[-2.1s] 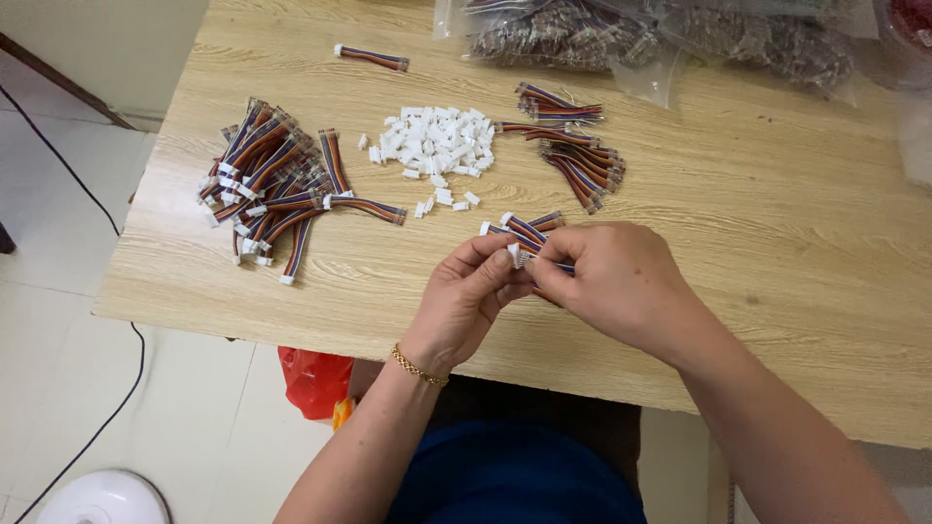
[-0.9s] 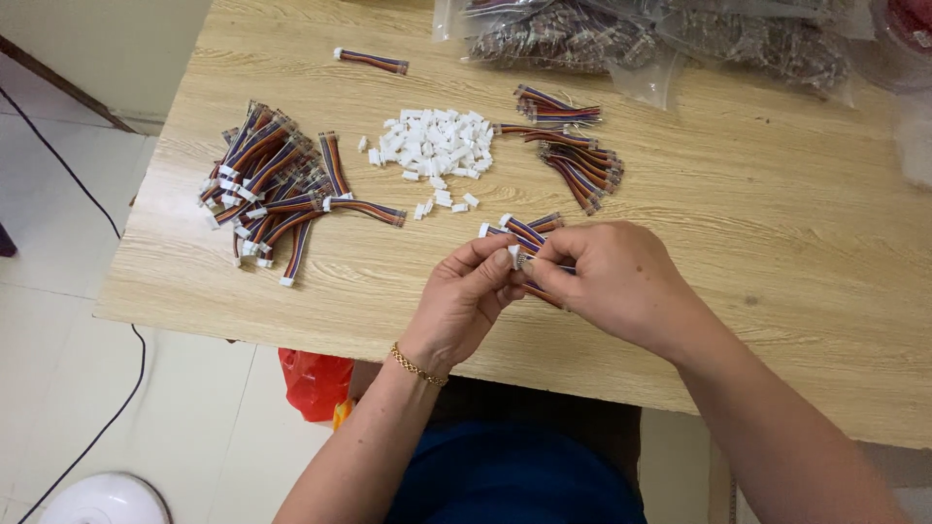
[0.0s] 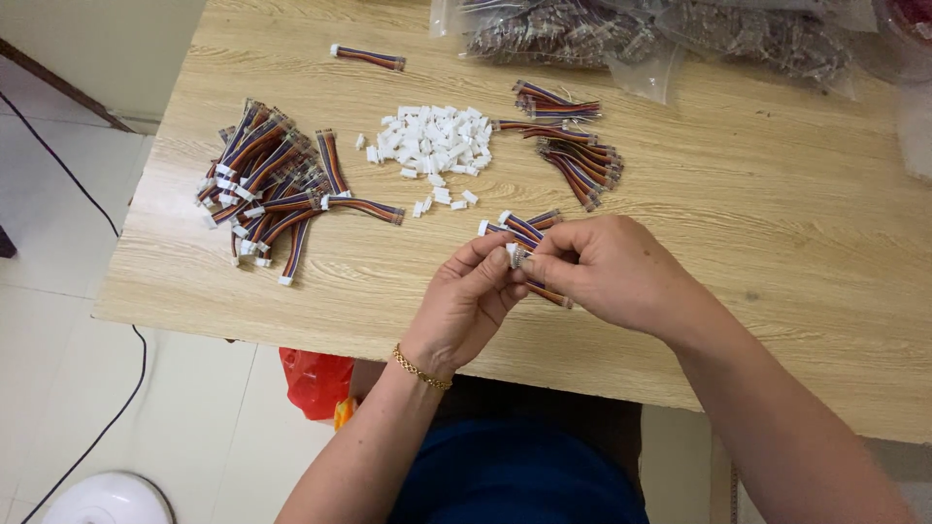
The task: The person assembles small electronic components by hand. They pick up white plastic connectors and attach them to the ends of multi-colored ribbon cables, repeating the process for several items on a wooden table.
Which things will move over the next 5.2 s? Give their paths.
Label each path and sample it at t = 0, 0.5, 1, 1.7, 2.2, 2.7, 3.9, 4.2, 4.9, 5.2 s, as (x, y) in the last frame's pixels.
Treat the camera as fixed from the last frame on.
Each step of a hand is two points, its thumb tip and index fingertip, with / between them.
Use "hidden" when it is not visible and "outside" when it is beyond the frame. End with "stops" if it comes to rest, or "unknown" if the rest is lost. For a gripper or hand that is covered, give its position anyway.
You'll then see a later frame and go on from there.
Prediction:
white plastic connector: (514, 255) (512, 255) (508, 255) (511, 254) (516, 248) (516, 246) (526, 238) (523, 238) (532, 240) (536, 243)
multi-colored ribbon cable: (555, 261) (555, 260) (546, 262) (551, 262) (554, 255) (551, 253) (548, 247) (543, 244) (552, 251) (557, 253)
left hand: (502, 255)/(511, 238) (503, 255)/(508, 237) (493, 252)/(502, 239) (499, 252)/(506, 237) (502, 249)/(509, 235) (506, 247)/(512, 234) (520, 240)/(529, 234) (529, 238)/(541, 232) (532, 242)/(545, 241) (535, 250)/(546, 246)
right hand: (533, 272)/(535, 281) (539, 266)/(540, 277) (524, 262)/(536, 275) (530, 262)/(545, 277) (538, 258)/(545, 274) (539, 256)/(542, 263) (540, 252)/(544, 260) (543, 249)/(540, 247) (545, 250)/(547, 260) (559, 244)/(554, 257)

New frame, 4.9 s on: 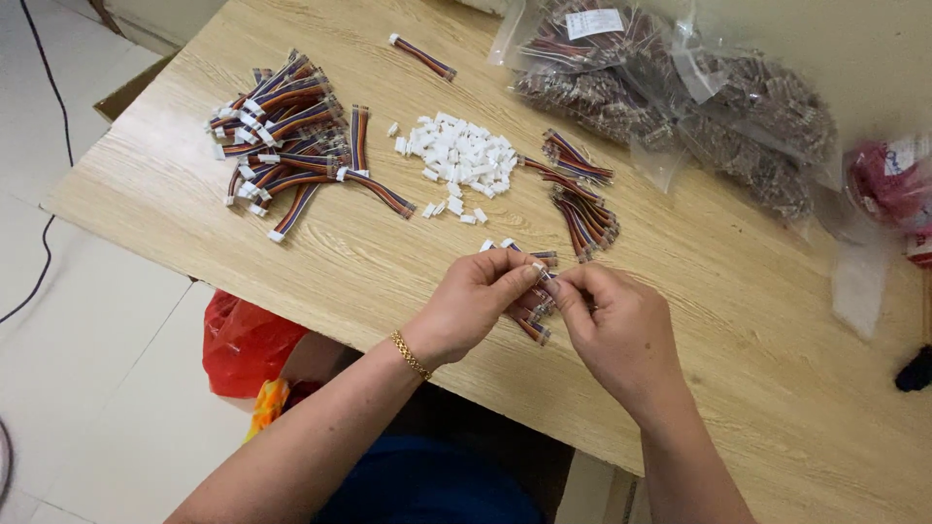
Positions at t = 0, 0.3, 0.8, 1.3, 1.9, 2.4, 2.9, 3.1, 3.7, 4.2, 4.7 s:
left hand: (541, 271)/(551, 274) (542, 279)/(550, 279) (540, 275)/(553, 276) (544, 280)/(556, 279) (546, 278)/(557, 276) (549, 286)/(557, 281) (550, 278)/(557, 261) (548, 286)/(552, 273) (546, 291)/(551, 280) stops
right hand: (555, 281)/(553, 291) (569, 280)/(560, 290) (568, 277)/(563, 285) (568, 286)/(564, 291) (569, 298)/(562, 307) (568, 299)/(558, 309) (565, 299)/(557, 310) (567, 299)/(562, 312) (561, 301)/(560, 302) stops

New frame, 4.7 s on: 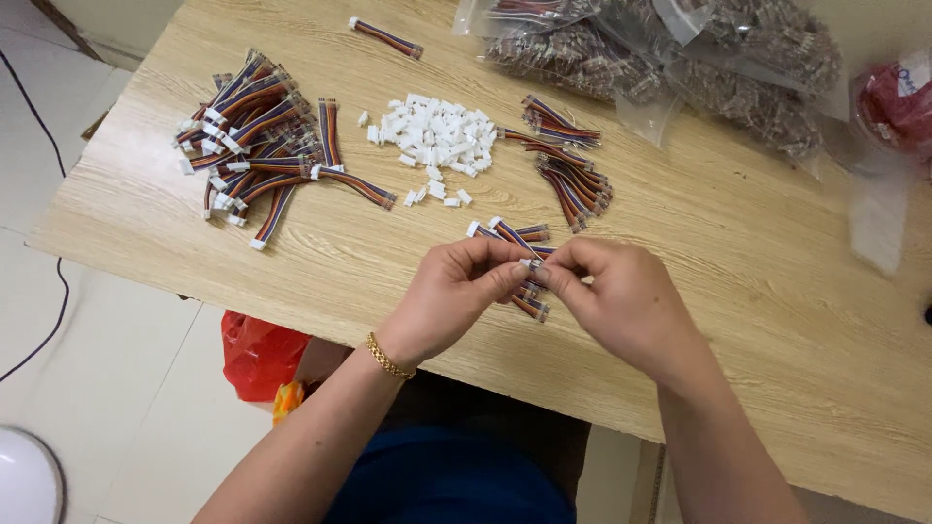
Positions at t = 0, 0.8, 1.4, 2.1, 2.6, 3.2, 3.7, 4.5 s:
white plastic connector: (526, 263) (530, 265) (524, 262) (515, 230) (480, 228) (480, 216) hidden hidden
multi-colored ribbon cable: (548, 269) (551, 271) (544, 270) (532, 240) (510, 256) stops
multi-colored ribbon cable: (569, 135) (569, 135) (569, 135) (569, 135) (569, 135) (581, 140) (589, 114) (657, 178)
left hand: (524, 268)/(528, 257) (525, 269)/(531, 258) (521, 263)/(527, 253) (518, 234)/(522, 225) (487, 236)/(490, 213) (479, 220)/(490, 202) (569, 116)/(557, 121) (650, 191)/(655, 198)
right hand: (545, 271)/(542, 274) (549, 271)/(545, 278) (548, 278)/(541, 297) (536, 240)/(523, 244) (597, 197)/(605, 189) (594, 127)/(589, 125) (618, 115)/(619, 110) (683, 173)/(686, 153)

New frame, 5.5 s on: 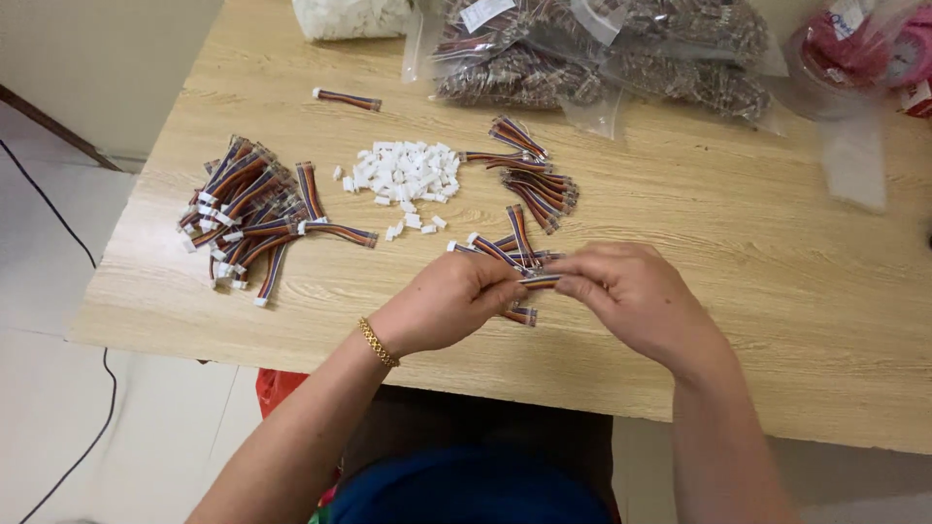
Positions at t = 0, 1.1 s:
left hand: (517, 291)/(518, 300) (503, 278)/(515, 223)
right hand: (555, 274)/(545, 266) (526, 268)/(522, 285)

